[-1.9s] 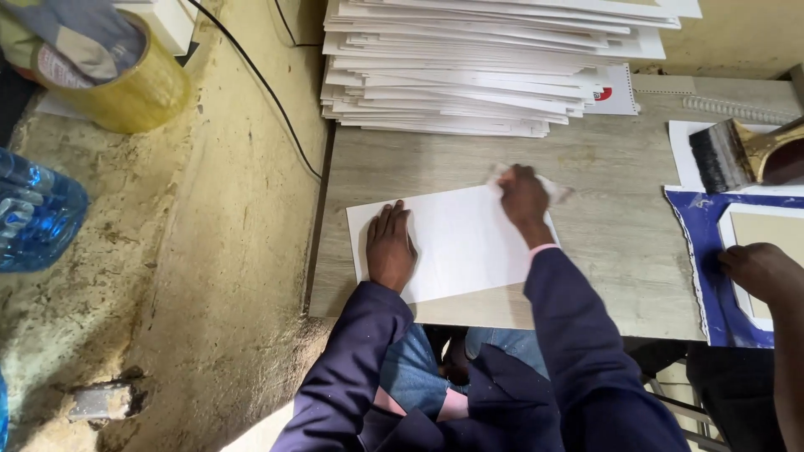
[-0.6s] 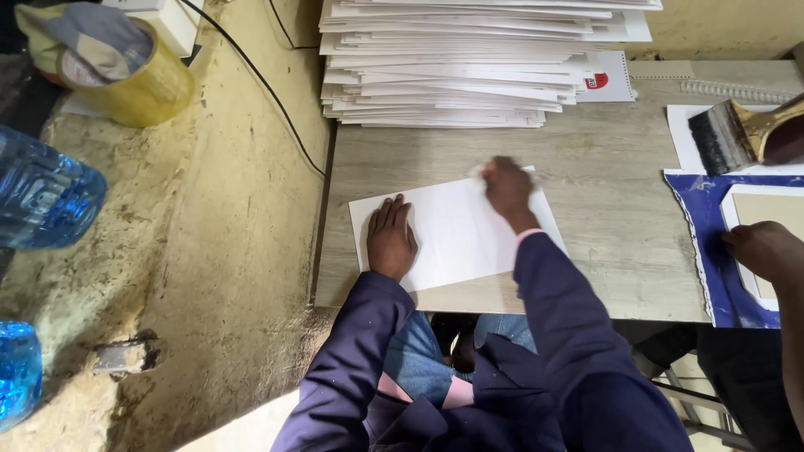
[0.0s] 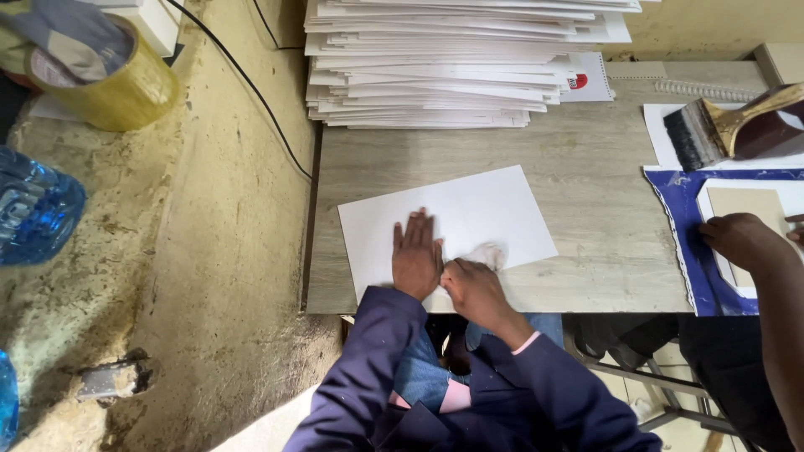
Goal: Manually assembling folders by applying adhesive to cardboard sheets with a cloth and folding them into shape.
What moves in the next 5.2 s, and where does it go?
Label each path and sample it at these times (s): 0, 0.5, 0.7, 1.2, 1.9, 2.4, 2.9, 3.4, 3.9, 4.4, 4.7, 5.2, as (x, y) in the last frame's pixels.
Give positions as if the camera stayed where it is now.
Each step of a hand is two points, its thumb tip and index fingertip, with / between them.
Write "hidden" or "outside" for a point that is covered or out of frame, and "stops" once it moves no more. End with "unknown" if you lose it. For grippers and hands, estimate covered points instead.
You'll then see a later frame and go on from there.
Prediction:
crumpled white cloth: (485, 257) (475, 190) (381, 207) (380, 256) (517, 219) (455, 255) (448, 236) (527, 212) (515, 208) (482, 260) (480, 219) (578, 235)
left hand: (441, 239)/(432, 218) (449, 248)/(450, 224) (447, 262)/(447, 239) (452, 245)/(450, 228) (363, 221)/(365, 202) (367, 222)/(365, 202) (370, 222)/(366, 203) (370, 221)/(363, 202) (379, 221)/(367, 200) stops
right hand: (444, 281)/(450, 281) (431, 192)/(438, 189) (339, 237)/(339, 227) (369, 311)/(371, 308) (519, 225)/(529, 230) (419, 269)/(423, 270) (397, 248)/(398, 251) (482, 213)/(482, 210) (465, 209)/(463, 213) (452, 288)/(447, 288) (432, 231)/(429, 230) (541, 189)/(550, 194)

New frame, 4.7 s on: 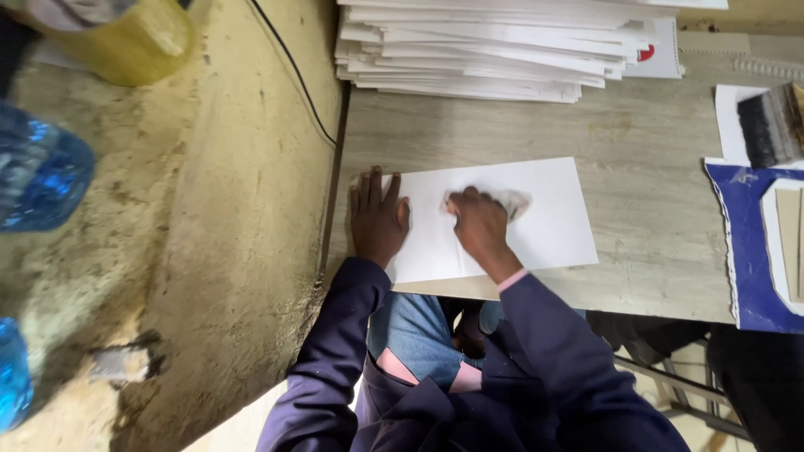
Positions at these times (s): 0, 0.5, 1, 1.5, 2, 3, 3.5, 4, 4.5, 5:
crumpled white cloth: (510, 203) (615, 229) (473, 229) (602, 203) (560, 204) (549, 260) (602, 254) (533, 235) (589, 267) (586, 277)
white cardboard folder: (485, 220) (479, 222) (485, 223) (472, 224) (479, 225) (480, 229) (452, 229) stops
right hand: (456, 211)/(454, 210) (581, 175)/(590, 181) (415, 219)/(419, 222) (560, 163)/(564, 170) (510, 181)/(512, 189) (510, 259)/(513, 258) (562, 234)/(562, 242) (466, 280)/(470, 245) (532, 267)/(552, 241) (514, 250)/(535, 239)

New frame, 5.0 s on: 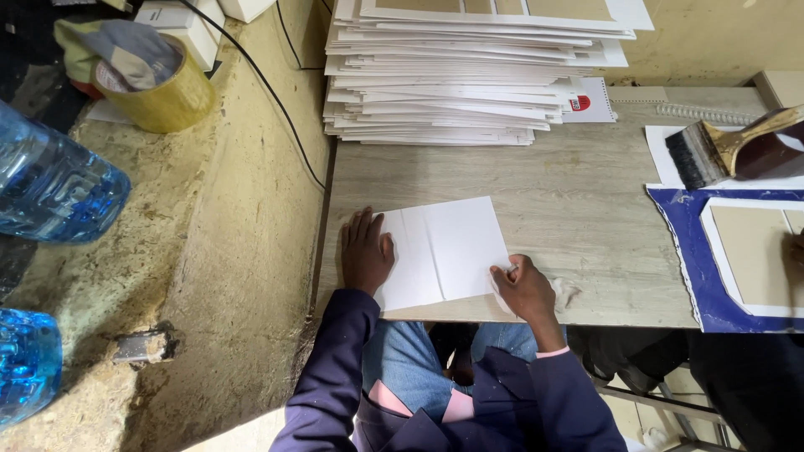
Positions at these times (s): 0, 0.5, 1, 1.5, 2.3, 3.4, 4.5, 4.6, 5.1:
crumpled white cloth: (560, 291) (544, 275) (539, 270) (592, 275) (423, 273) (417, 253) (430, 257) (421, 239) (532, 190)
white cardboard folder: (431, 254) (431, 251) (428, 251) (455, 252) (462, 247) (459, 247) (462, 245) (463, 244) (452, 248)
right hand: (493, 271)/(511, 261) (477, 276)/(484, 265) (485, 293)/(492, 275) (541, 282)/(544, 272) (426, 294)/(432, 300) (413, 271)/(420, 275) (422, 277)/(430, 284) (414, 258)/(421, 262) (522, 201)/(527, 204)

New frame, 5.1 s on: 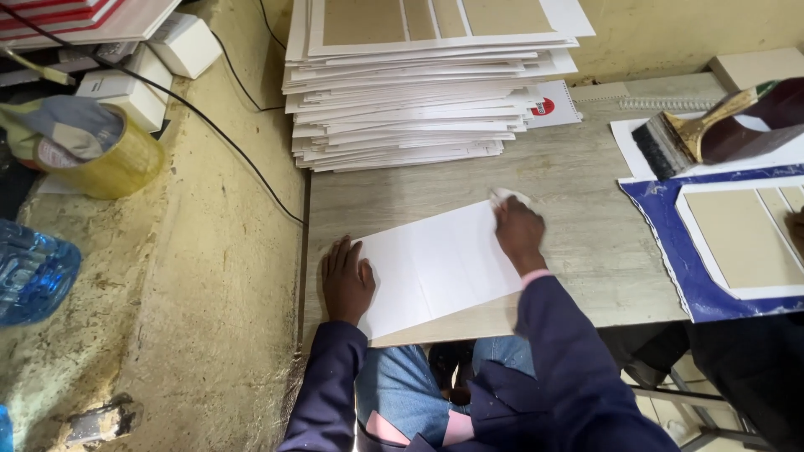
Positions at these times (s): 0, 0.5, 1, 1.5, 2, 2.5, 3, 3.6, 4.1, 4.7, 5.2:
crumpled white cloth: (507, 197) (423, 306) (454, 274) (428, 287) (479, 271) (513, 262) (439, 284) (420, 293) (396, 259) (354, 268) (375, 268)
white cardboard folder: (435, 265) (446, 262) (442, 263) (442, 263) (443, 265) (442, 266) (444, 265) (444, 264) (447, 265) (524, 247) (610, 51)
left hand: (365, 260)/(360, 242) (365, 259)/(362, 241) (366, 260)/(360, 243) (365, 259)/(360, 243) (367, 261)/(360, 245) (366, 261)/(359, 244) (367, 261)/(361, 245) (366, 261)/(360, 244) (379, 279)/(389, 262) (336, 273)/(340, 270) (365, 281)/(364, 272)
right hand: (498, 209)/(505, 212) (422, 328)/(426, 334) (451, 291)/(459, 296) (418, 307)/(424, 311) (468, 289)/(478, 297) (498, 277)/(504, 284) (425, 306)/(434, 308) (407, 313)/(418, 318) (400, 283)/(399, 264) (541, 287)/(550, 314) unknown

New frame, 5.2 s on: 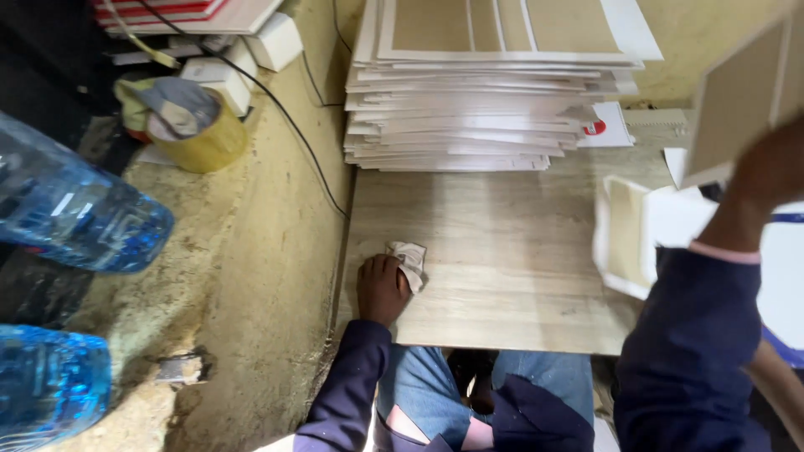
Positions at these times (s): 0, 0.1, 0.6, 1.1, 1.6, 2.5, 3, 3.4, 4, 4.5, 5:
crumpled white cloth: (408, 262) (409, 260) (413, 281) (494, 277) (575, 274) (514, 193) stops
white cardboard folder: (673, 70) outside (528, 47) stops
white folder with brown cardboard panels: (647, 232) (647, 232) (647, 232) (647, 232) (528, 284) (504, 305) (503, 308) (510, 306) (511, 311) (502, 317) (492, 285)
left hand: (399, 273)/(399, 264) (400, 273)/(400, 263) (408, 281)/(415, 277) (472, 271)/(475, 259) (455, 344)/(462, 366) (463, 329)/(465, 321) (390, 320)/(393, 306) (471, 256)/(465, 258) (470, 274)/(460, 258) (437, 279)/(428, 265) (422, 242)/(417, 235)

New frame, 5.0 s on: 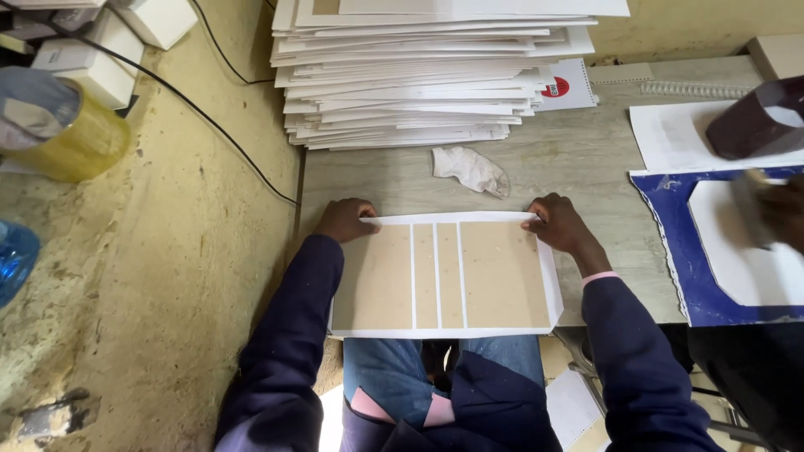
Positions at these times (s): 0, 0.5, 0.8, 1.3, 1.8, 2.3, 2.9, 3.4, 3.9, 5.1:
crumpled white cloth: (470, 169) (470, 169) (470, 169) (470, 169) (470, 169) (470, 169) (470, 169) (459, 166) (488, 226) (330, 234)
left hand: (378, 229)/(374, 220) (371, 229)/(380, 221) (379, 230)/(389, 220) (420, 250)/(423, 236) (436, 249)/(440, 239) (430, 249)/(437, 240) (391, 245)/(393, 234) (394, 252)/(384, 229) (383, 249)/(383, 236) (387, 257)/(382, 253)
right hand: (525, 225)/(530, 219) (500, 232)/(502, 208) (439, 246)/(449, 213) (441, 248)/(448, 233) (445, 257)/(469, 227) (459, 256)/(484, 233) (477, 251)/(513, 229) (475, 202)/(473, 178) (492, 233)/(502, 230) (344, 233)/(349, 222)

